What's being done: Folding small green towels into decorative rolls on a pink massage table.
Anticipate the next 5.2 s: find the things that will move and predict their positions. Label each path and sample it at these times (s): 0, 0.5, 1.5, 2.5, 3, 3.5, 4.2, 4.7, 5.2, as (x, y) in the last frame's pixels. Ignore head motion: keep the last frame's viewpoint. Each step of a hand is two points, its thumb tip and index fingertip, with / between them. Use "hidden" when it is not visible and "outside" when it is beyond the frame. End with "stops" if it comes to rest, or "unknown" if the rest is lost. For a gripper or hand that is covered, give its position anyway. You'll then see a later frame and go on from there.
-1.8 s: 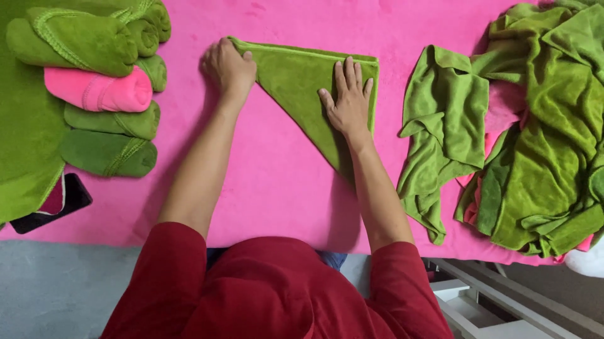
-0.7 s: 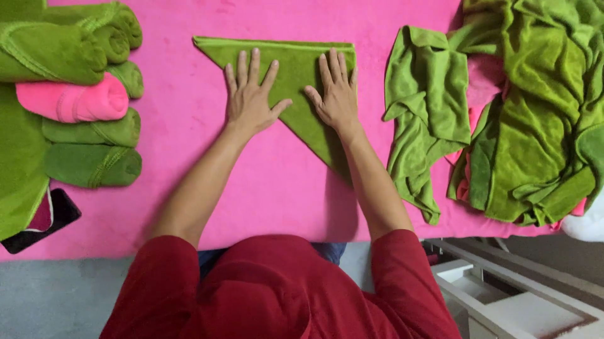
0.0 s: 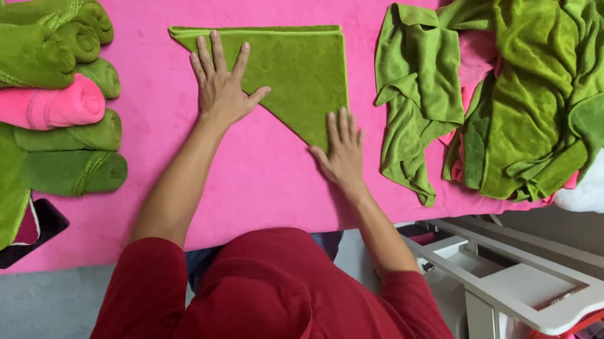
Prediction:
small green towel: (291, 73) (291, 73) (292, 82) (284, 103) (284, 112) (283, 116) (284, 111) (288, 117) (289, 120)
left hand: (270, 87)/(245, 40) (274, 124)/(284, 98) (200, 46)/(198, 42) (220, 78)/(194, 47) (295, 98)/(279, 75) (281, 121)/(277, 86) (286, 127)/(292, 85) (286, 138)/(297, 102) (277, 151)/(297, 115)
right hand: (308, 145)/(331, 110) (348, 164)/(361, 159) (352, 166)/(351, 170) (322, 73)/(327, 58) (308, 123)/(303, 106) (331, 122)/(324, 122) (270, 145)/(286, 104) (333, 165)/(354, 149) (342, 165)/(337, 159)

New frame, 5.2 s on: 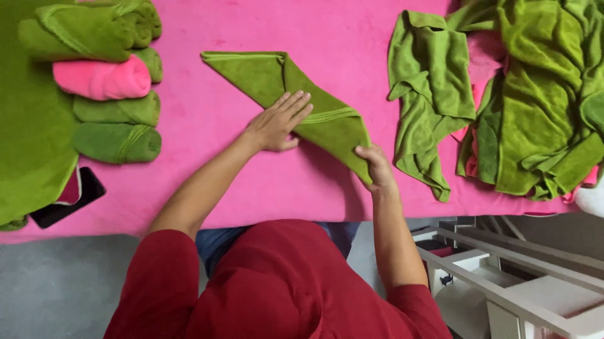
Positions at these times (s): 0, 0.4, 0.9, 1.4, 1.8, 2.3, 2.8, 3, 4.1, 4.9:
small green towel: (307, 107) (346, 111) (279, 96) (284, 105) (280, 105) (284, 96) stops
left hand: (294, 140)/(313, 105) (312, 133)/(318, 116) (283, 109)/(272, 96) (293, 179)/(278, 166) (291, 192)/(281, 187) (262, 175)/(282, 157) (276, 156)/(283, 150) (278, 141)/(269, 135) (284, 143)/(279, 125) (280, 146)/(282, 119)
right hand: (354, 149)/(350, 145) (403, 99)/(394, 61) (277, 86)/(275, 66) (256, 80)/(264, 52) (229, 55)/(237, 18) (322, 151)/(306, 132) (310, 163)/(310, 149) (305, 149)/(313, 148) (300, 147)/(303, 131) (298, 159)/(297, 147)

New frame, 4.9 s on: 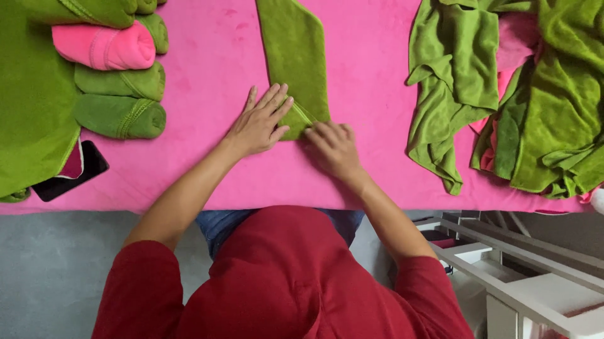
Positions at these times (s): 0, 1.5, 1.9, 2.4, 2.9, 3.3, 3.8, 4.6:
small green towel: (297, 73) (295, 65) (293, 59) (293, 59) (294, 53) (289, 45) (288, 43) (278, 22)
left hand: (289, 128)/(293, 99) (285, 111)/(287, 97) (293, 124)/(288, 96) (286, 105)/(286, 88) (285, 88)/(284, 76) (288, 83)/(283, 65) (288, 73)/(282, 63) (275, 21)/(285, 2)
right hand: (308, 142)/(308, 130) (291, 124)/(291, 109) (290, 112)/(288, 100) (289, 99)/(288, 99) (281, 103)/(289, 80) (286, 80)/(290, 70) (285, 61)/(293, 61) (275, 25)/(285, 30)

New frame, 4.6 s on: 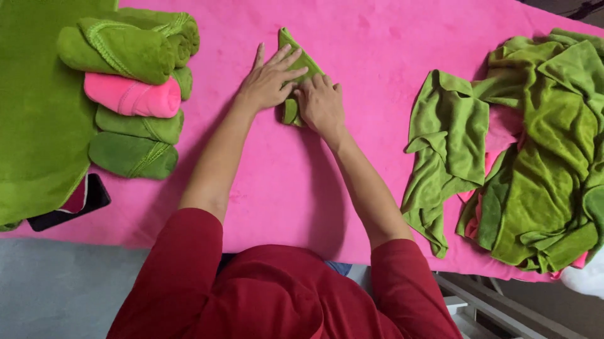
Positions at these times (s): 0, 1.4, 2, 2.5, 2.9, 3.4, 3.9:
small green towel: (300, 87) (297, 73) (296, 158) (287, 193) (287, 200) (286, 183) (286, 181)
left hand: (297, 85)/(308, 70) (286, 52)/(297, 43) (306, 175)/(285, 133) (276, 206)/(296, 167) (274, 203)/(299, 174) (276, 190)/(299, 166) (282, 194)/(292, 171)
right hand: (298, 90)/(305, 94) (284, 95)/(292, 64) (296, 139)/(297, 157) (313, 199)/(320, 189) (313, 238)/(310, 214) (300, 208)/(297, 203) (291, 206)/(292, 201)

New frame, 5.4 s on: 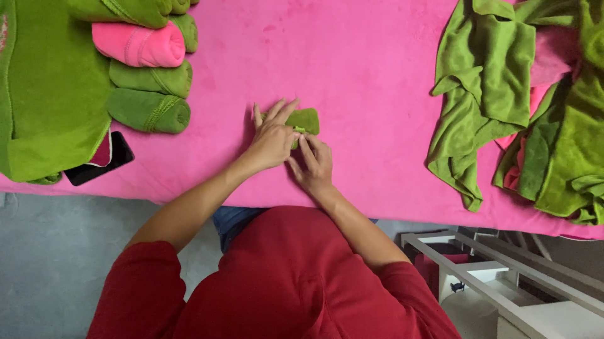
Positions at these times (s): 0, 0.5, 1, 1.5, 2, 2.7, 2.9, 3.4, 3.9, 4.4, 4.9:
small green towel: (296, 126) (294, 126) (296, 123) (296, 121) (293, 119) (294, 119) (294, 119) (291, 112) (290, 108) (286, 101) (280, 110)
left hand: (300, 136)/(293, 140) (284, 143)/(294, 121) (281, 150)/(300, 131) (287, 150)/(302, 130) (297, 144)/(297, 129) (299, 140)/(286, 131) (298, 139)/(287, 130) (282, 121)/(285, 122) (284, 119)/(284, 89) (288, 123)/(276, 77) (279, 133)/(266, 87)
right hand: (287, 153)/(299, 136) (291, 146)/(293, 140) (290, 148)/(292, 144) (292, 150)/(284, 137) (298, 151)/(301, 128) (297, 142)/(302, 126) (297, 138)/(299, 129) (294, 130)/(292, 117) (292, 113)/(299, 87) (283, 75)/(290, 87) (286, 81)/(287, 87)

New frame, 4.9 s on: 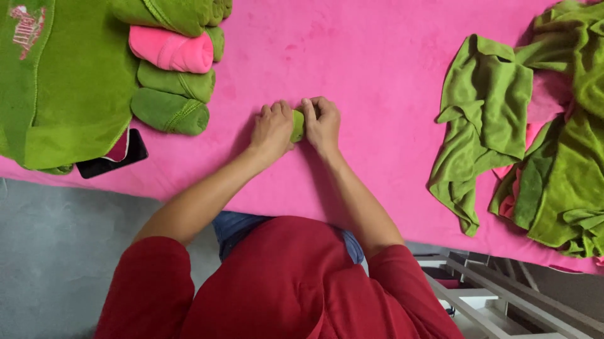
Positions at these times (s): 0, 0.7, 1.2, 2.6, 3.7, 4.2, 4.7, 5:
small green towel: (293, 125) (323, 130) (323, 132) (318, 134) (322, 139) (324, 141) (332, 143) (321, 143)
left hand: (288, 147)/(282, 103) (317, 152)/(296, 120) (317, 147)/(318, 121) (317, 155)/(320, 112) (328, 153)/(322, 122) (324, 152)/(321, 121) (322, 155)/(330, 129) (310, 160)/(322, 127)
right hand: (302, 99)/(302, 105) (322, 147)/(329, 116) (327, 116)/(331, 117) (313, 154)/(329, 110) (322, 137)/(327, 120) (327, 135)/(327, 118) (321, 137)/(330, 121) (346, 116)/(333, 121)

